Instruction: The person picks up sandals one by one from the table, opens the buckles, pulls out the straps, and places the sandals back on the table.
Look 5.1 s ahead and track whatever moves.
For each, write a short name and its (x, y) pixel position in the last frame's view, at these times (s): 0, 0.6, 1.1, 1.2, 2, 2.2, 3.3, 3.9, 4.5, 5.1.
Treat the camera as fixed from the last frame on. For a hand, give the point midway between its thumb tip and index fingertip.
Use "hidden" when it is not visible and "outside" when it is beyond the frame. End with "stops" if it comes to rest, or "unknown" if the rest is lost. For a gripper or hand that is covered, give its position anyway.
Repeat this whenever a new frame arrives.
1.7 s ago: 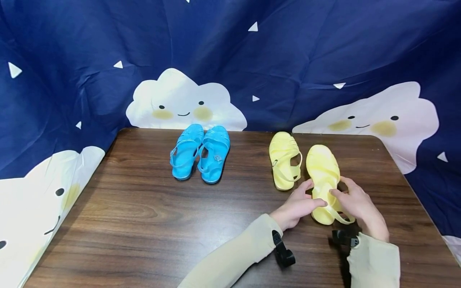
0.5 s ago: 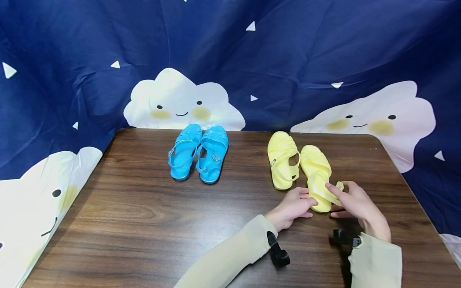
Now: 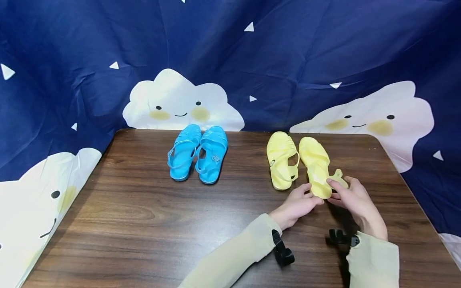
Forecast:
left hand: (323, 192) (326, 190) (329, 196) (332, 200) (272, 161) (271, 162) (279, 170) (278, 168) (275, 168) (278, 172)
right hand: (339, 179) (338, 178) (348, 172) (351, 169) (322, 158) (315, 160) (302, 167) (299, 168) (297, 171) (292, 172)

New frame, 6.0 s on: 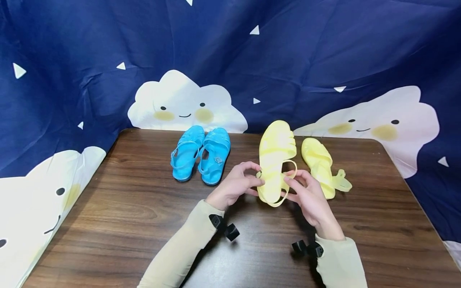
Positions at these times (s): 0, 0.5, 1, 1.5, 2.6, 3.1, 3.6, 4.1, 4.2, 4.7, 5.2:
yellow sandal: (274, 162) (260, 171) (254, 184) (251, 193) (251, 204) stops
left hand: (269, 177) (252, 186) (246, 196) (246, 202) (245, 210) (245, 211) (243, 212) (245, 212) (244, 213) (246, 216) (248, 218)
right hand: (290, 177) (275, 188) (267, 197) (266, 202) (265, 208) (266, 198) (262, 196) (253, 205) (252, 206) (253, 208) (247, 213)

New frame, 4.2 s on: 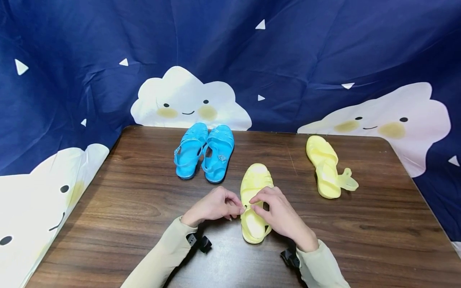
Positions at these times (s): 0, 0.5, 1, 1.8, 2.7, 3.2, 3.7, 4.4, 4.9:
left hand: (249, 212) (250, 215) stops
right hand: (257, 205) (257, 207) (252, 212) (256, 218) (259, 216) (255, 212) (256, 217) (256, 215) (253, 210)

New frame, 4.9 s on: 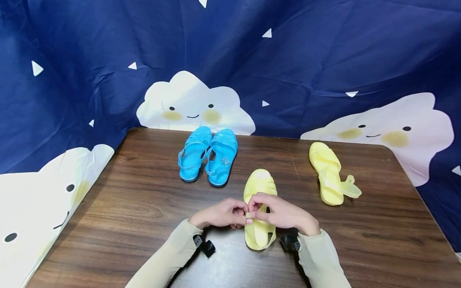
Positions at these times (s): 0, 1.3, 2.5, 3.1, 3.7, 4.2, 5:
left hand: (254, 221) (252, 215) (251, 215) (249, 215) stops

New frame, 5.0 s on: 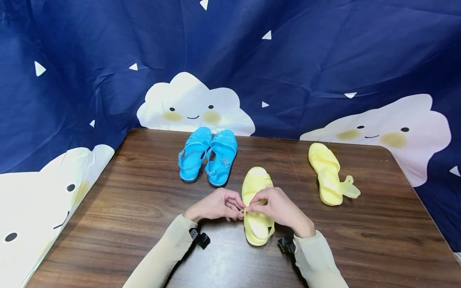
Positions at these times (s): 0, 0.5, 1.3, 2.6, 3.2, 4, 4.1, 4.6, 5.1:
right hand: (254, 208) (252, 207) (250, 210) (250, 208) (251, 207) (253, 200) (254, 198) (264, 192) (258, 196)

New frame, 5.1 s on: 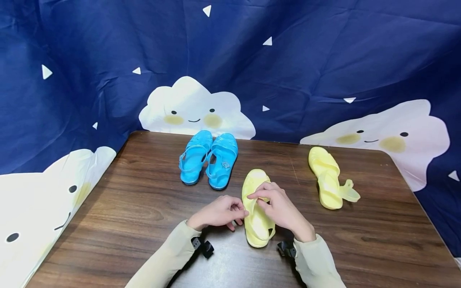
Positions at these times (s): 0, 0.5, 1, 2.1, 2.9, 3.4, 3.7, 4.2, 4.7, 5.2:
left hand: (251, 215) (248, 211) (249, 211) (249, 212) (248, 203) (250, 203) stops
right hand: (258, 199) (255, 205) (253, 208) (254, 200) (278, 193) (272, 199) (269, 203) stops

